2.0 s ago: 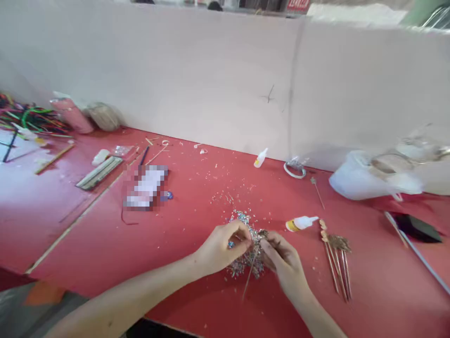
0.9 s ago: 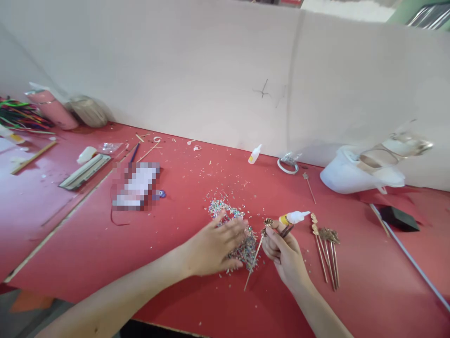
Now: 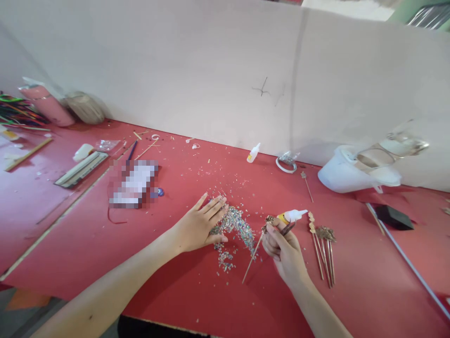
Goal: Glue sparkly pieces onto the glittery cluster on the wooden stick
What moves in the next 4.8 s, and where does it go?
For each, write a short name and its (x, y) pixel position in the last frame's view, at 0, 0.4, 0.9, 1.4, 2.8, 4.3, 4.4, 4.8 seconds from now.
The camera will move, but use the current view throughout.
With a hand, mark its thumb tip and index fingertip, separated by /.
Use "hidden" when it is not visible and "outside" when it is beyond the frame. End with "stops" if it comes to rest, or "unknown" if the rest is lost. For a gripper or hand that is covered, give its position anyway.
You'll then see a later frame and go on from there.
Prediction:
gold hair stick with ornate head: (257, 249) (256, 247) (256, 247) (255, 246) (211, 219) (216, 236) (215, 239) (219, 243)
metal tweezers: (286, 230) (286, 229) (285, 229) (284, 230) (289, 254) (253, 214) (250, 216) (247, 213)
left hand: (227, 240)/(230, 208) (231, 255)/(240, 224) (227, 247)/(235, 218) (238, 253)/(247, 228) (216, 201)/(216, 195) (226, 217)/(223, 209) (228, 223)/(226, 215) (230, 226)/(228, 218)
right hand: (269, 225)/(271, 232) (269, 224)/(271, 231) (268, 225)/(271, 232) (267, 225)/(270, 232) (272, 256)/(271, 277) (248, 218)/(245, 216) stops

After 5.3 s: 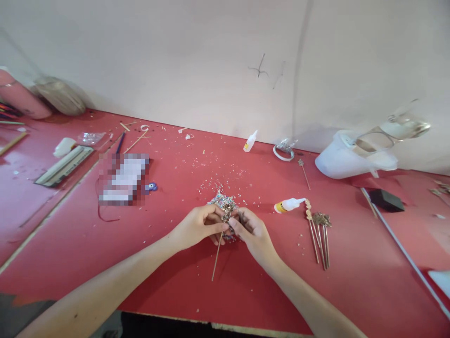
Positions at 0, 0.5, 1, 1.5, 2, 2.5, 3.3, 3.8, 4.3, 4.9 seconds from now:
gold hair stick with ornate head: (220, 242) (215, 242) (210, 237) (219, 241) (209, 228) (205, 230) (206, 228) (206, 229) (206, 230) (208, 236)
metal tweezers: (241, 218) (238, 217) (239, 221) (241, 219) (242, 219) (243, 212) (252, 204) (250, 209) (250, 209) (246, 211)
left hand: (229, 225)/(225, 221) (226, 229)/(228, 228) (226, 221)/(226, 220) (228, 223)/(229, 226) (217, 204)/(217, 206) (214, 203)/(214, 206) (213, 206)/(211, 209) (214, 207)/(212, 210) (215, 209)/(213, 212) (217, 212)/(216, 210)
right hand: (231, 219)/(230, 218) (229, 220)/(234, 221) (235, 213)/(234, 215) (236, 212)/(238, 222) (243, 212)/(235, 218) (249, 208)/(241, 217) (252, 208)/(250, 204) (248, 209)/(242, 208) (248, 209)/(241, 207) (248, 213)/(246, 215)

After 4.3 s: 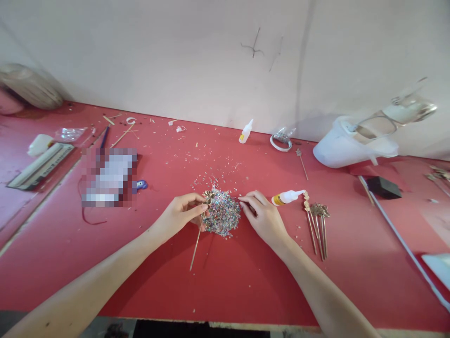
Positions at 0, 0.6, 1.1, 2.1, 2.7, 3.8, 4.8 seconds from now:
gold hair stick with ornate head: (200, 228) (202, 234) (204, 238) (201, 239) (201, 240) (202, 242) (203, 237)
metal tweezers: (246, 203) (242, 206) (238, 212) (235, 218) (231, 218) (233, 218) (227, 223)
left hand: (209, 206)/(208, 208) (212, 209)/(210, 207) (215, 215)/(218, 216) (216, 212)/(214, 216) (216, 214)/(217, 218) (217, 215)/(218, 217) (218, 219)/(217, 220)
right hand: (244, 203)/(237, 201) (244, 208)/(243, 210) (240, 217)/(235, 213) (235, 222)/(229, 218) (230, 222)/(227, 219) (232, 218)/(233, 221) (227, 224)/(229, 227)

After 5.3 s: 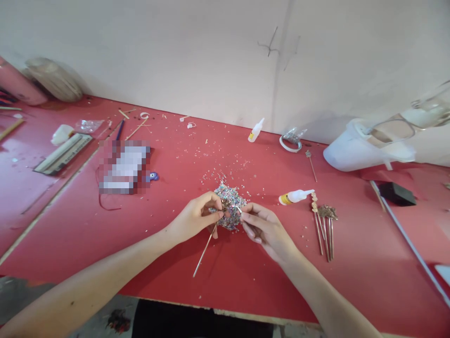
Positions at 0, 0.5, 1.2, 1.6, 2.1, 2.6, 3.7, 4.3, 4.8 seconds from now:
left hand: (225, 213)/(221, 210) (226, 218)/(231, 202) (227, 220)/(231, 204) (227, 220)/(231, 205) (227, 218)/(229, 204) (226, 218)/(230, 204) (225, 211)/(228, 209) stops
right hand: (242, 213)/(244, 216) (238, 215)/(239, 217) (236, 217)/(238, 218) (236, 218)/(238, 219) (237, 217)/(239, 218) (237, 218)/(238, 219) (236, 220)/(235, 222) (236, 221)/(235, 221) (238, 220)/(236, 217)

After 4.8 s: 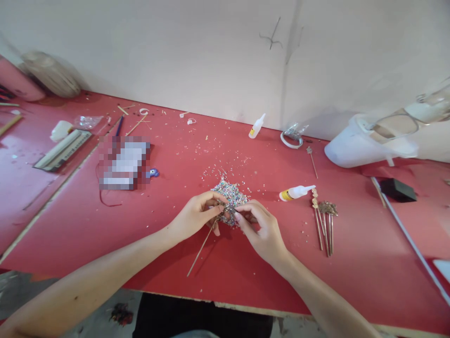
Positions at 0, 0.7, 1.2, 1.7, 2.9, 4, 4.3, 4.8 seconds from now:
gold hair stick with ornate head: (207, 237) (208, 240) (211, 239) (211, 240) (209, 241) (206, 232) (206, 233) (203, 225)
metal tweezers: (240, 213) (241, 214) (243, 216) (244, 217) (245, 219) (248, 224) (247, 226) (246, 215)
left hand: (227, 207)/(227, 205) (229, 212)/(230, 210) (232, 217)/(233, 211) (232, 219)/(235, 213) (229, 215)/(232, 213) (233, 217)/(231, 218) (234, 218)/(231, 219) (228, 214)/(227, 216)
right hand: (238, 215)/(236, 213) (234, 215)/(231, 216) (233, 219)/(235, 221) (232, 218)/(235, 221) (234, 217)/(233, 218) (239, 220)/(231, 219) (239, 223)/(229, 221) (239, 215)/(237, 216)

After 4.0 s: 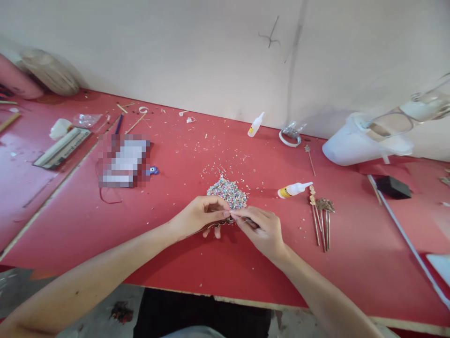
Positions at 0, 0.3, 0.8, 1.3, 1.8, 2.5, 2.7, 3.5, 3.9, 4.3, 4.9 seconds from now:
gold hair stick with ornate head: (205, 228) (205, 229) (203, 222) (202, 221) (202, 221) (199, 220) (200, 222) stops
left hand: (231, 213)/(230, 215) (233, 215)/(230, 216) (227, 211)/(226, 212) (225, 210)/(224, 213) (225, 211)/(224, 213) (220, 211)/(226, 205) (222, 212)/(226, 207) stops

